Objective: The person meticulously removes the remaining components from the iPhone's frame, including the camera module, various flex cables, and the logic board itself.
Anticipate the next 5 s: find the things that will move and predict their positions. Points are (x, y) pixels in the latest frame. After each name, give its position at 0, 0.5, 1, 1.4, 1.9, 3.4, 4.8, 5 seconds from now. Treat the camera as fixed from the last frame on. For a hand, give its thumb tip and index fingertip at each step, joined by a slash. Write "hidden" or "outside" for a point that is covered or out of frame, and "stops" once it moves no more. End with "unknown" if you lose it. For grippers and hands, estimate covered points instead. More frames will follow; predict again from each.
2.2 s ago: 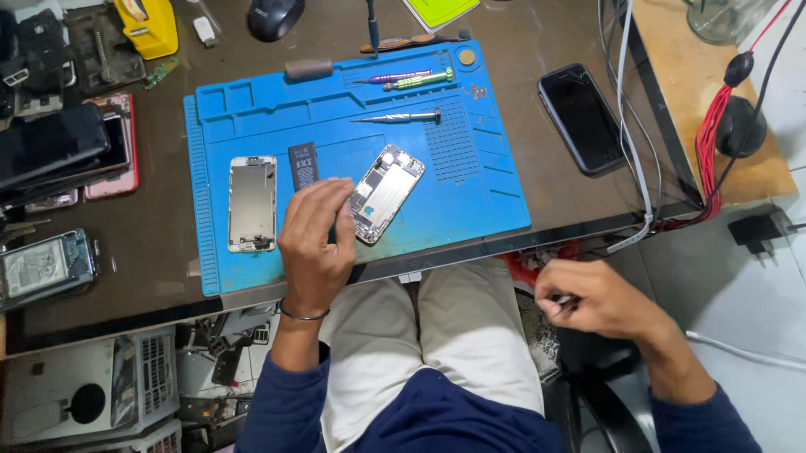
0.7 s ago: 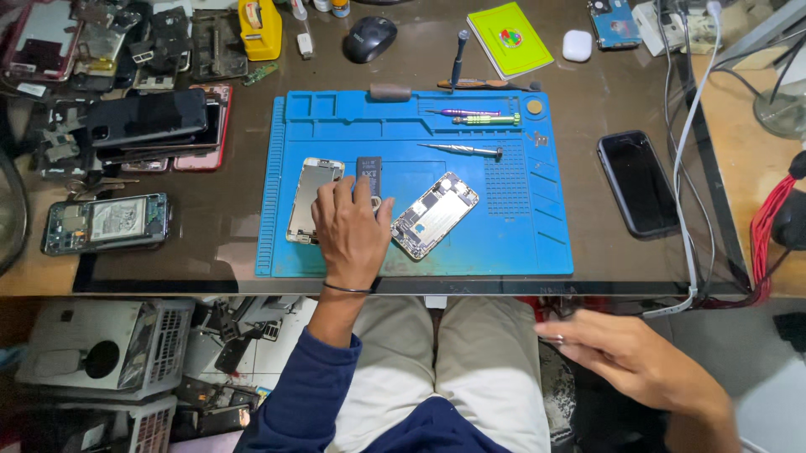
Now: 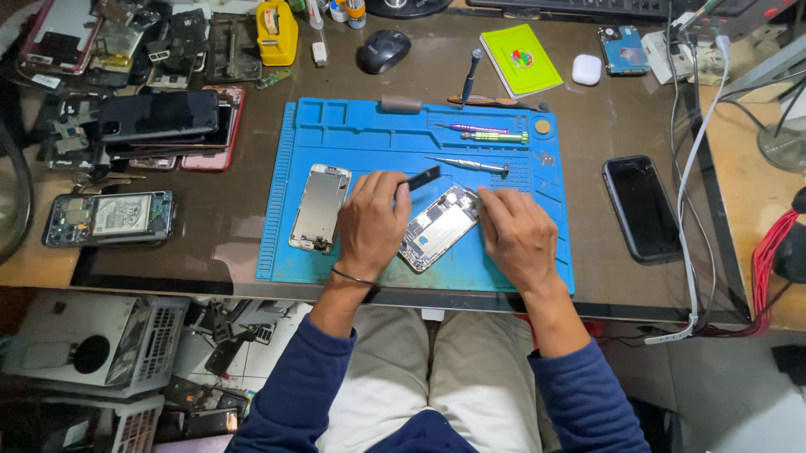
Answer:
black phone battery: (419, 179) (450, 187) (445, 181) (445, 181) (442, 209) (443, 227) stops
metal tweezers: (469, 191) (476, 205) (479, 209) (478, 211) hidden hidden hidden hidden
left hand: (401, 186)/(406, 182) (435, 187)/(439, 180) (439, 202)/(427, 147) (422, 175)/(430, 153) (426, 178)/(431, 181) (441, 191)/(443, 198) stops
right hand: (484, 205)/(480, 194) (458, 208)/(457, 153) (451, 199)/(454, 179) (453, 196)/(451, 184) (457, 205)/(449, 198) (457, 211)/(451, 209) stops

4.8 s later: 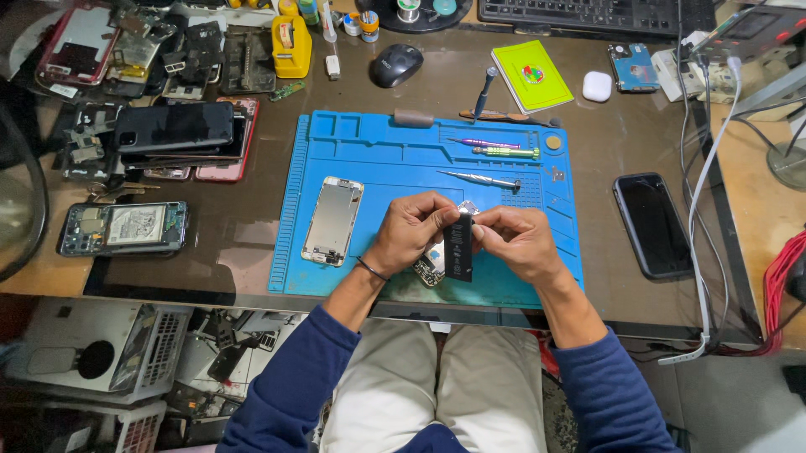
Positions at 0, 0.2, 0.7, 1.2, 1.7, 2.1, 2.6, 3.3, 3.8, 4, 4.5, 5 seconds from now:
black phone battery: (458, 247) (459, 247) (460, 246) (455, 243) (455, 246) (456, 246) (465, 211) (473, 210) stops
left hand: (457, 208)/(459, 214) (457, 208)/(460, 214) (458, 207)/(460, 212) (458, 208)/(460, 209) (460, 209)/(462, 215) (461, 208)/(462, 214) (456, 204)/(468, 192) (454, 211)/(469, 211) (453, 213)/(464, 221) stops

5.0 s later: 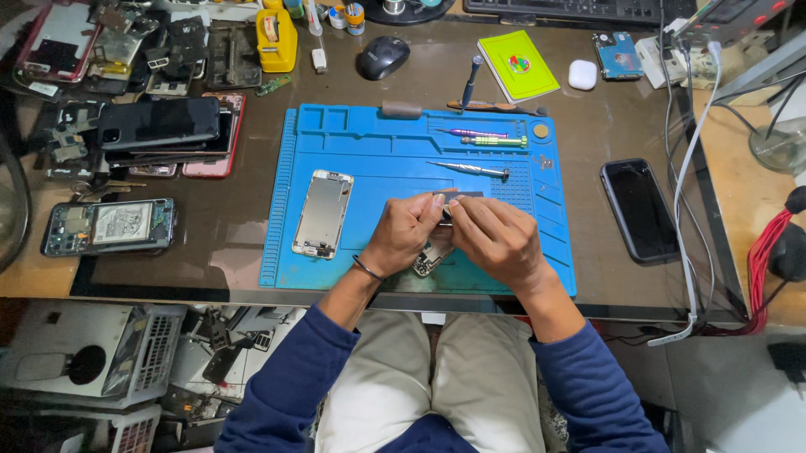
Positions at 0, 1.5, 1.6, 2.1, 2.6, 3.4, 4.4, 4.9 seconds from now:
black phone battery: (461, 198) (450, 202) (449, 203) (463, 185) (442, 180) (423, 179) (437, 179) (431, 177)
metal tweezers: hidden hidden hidden hidden (471, 210) (482, 212) (473, 227) (475, 229)
left hand: (440, 197)/(451, 213) (437, 195)/(455, 191) (440, 194)/(459, 190) (453, 210)/(457, 174) (433, 198)/(433, 169) (432, 194)/(429, 170) (441, 201)/(439, 159) (440, 202)/(432, 156)
right hand: (454, 212)/(453, 208) (465, 202)/(449, 198) (460, 203)/(451, 202) (461, 196)/(456, 194) (475, 210)/(467, 201) (492, 215)/(490, 210) (512, 216)/(498, 214) (476, 236)/(470, 234)

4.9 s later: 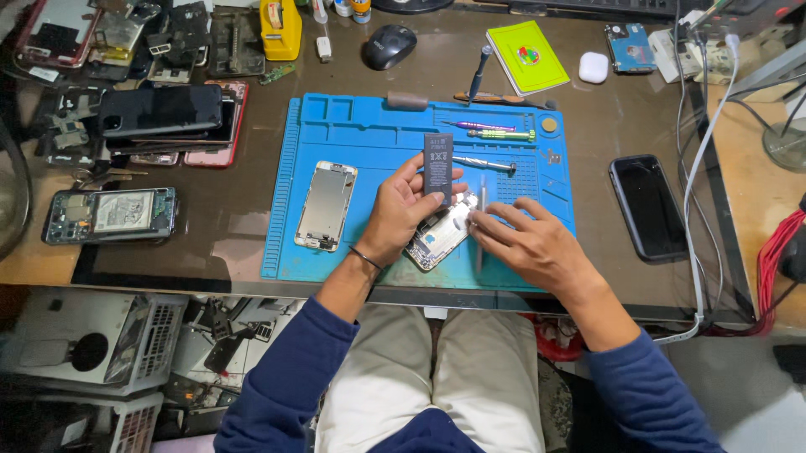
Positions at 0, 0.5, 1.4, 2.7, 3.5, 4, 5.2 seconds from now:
black phone battery: (437, 170) (440, 170) (435, 180) (439, 184) (327, 151) (320, 163) (320, 163)
open silver iPhone frame: (443, 233) (443, 233) (443, 233) (443, 233) (443, 233) (456, 227) (468, 224)
metal tweezers: (481, 224) (473, 184) (468, 210) (476, 202) (475, 211) (493, 185) (579, 200)
small shiny loop of tape: hidden (455, 181) (447, 206) (456, 197) (461, 222) (464, 222) (467, 227)
left hand: (446, 196)/(438, 149) (441, 185)/(440, 149) (444, 200)/(441, 168) (449, 187)/(450, 173) (331, 170)/(328, 130) (446, 254)/(428, 197) (446, 245)/(450, 207)
right hand: (483, 231)/(476, 229) (492, 193)/(470, 175) (484, 208)/(455, 197) (496, 204)/(467, 198) (487, 199)/(478, 197) (503, 188)/(500, 177) (541, 194)/(531, 180)

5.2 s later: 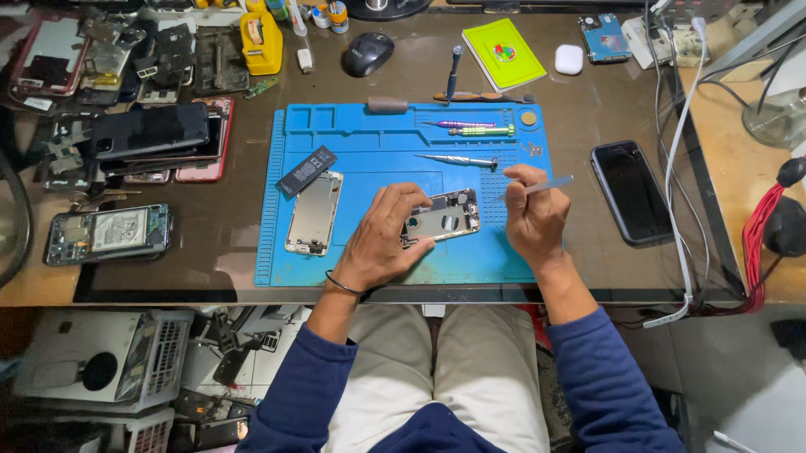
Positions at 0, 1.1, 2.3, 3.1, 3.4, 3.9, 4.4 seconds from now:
metal tweezers: (539, 187) (481, 241) stops
small shiny loop of tape: (450, 223) (444, 215) hidden (396, 159) stops
left hand: (430, 242)/(430, 204) (428, 238)/(425, 187) (440, 255)/(437, 215) (603, 412)/(578, 367) (657, 402)/(642, 406) (600, 420)/(597, 393) (603, 428)/(606, 435)
right hand: (517, 186)/(508, 173) (468, 221)/(460, 209) (448, 181)/(447, 174) (448, 110)/(441, 103) (565, 67)/(558, 64) (652, 66)/(655, 47) (635, 59)/(634, 45)

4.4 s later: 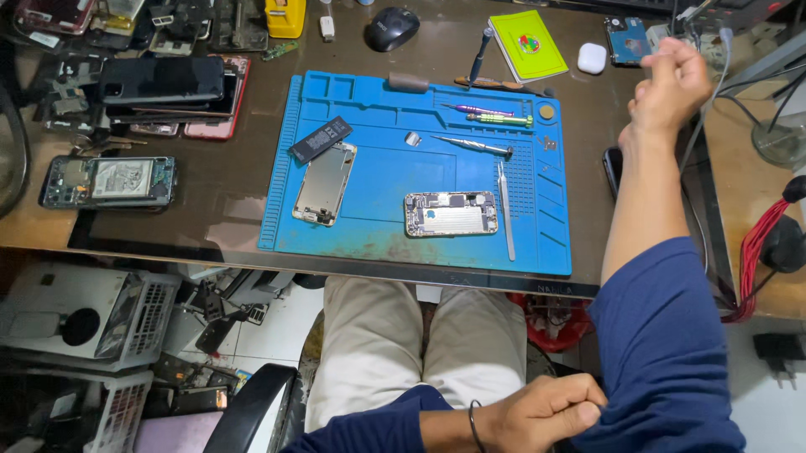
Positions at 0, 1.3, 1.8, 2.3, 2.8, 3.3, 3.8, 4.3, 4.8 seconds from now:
open silver iPhone frame: (451, 213) (451, 213) (446, 209) (452, 180) (455, 185) (453, 182) (449, 184) (447, 188) (452, 184)
metal tweezers: (506, 210) (506, 210) (499, 185) (500, 167) (464, 188) (455, 201) stops
right hand: (660, 57)/(661, 43) (679, 30)/(670, 45) (493, 201)/(510, 198) (511, 188)/(512, 168) (479, 208)/(469, 196) (467, 218)/(470, 207) (460, 221)/(463, 212) (444, 203)/(442, 154) (448, 202)/(454, 147)

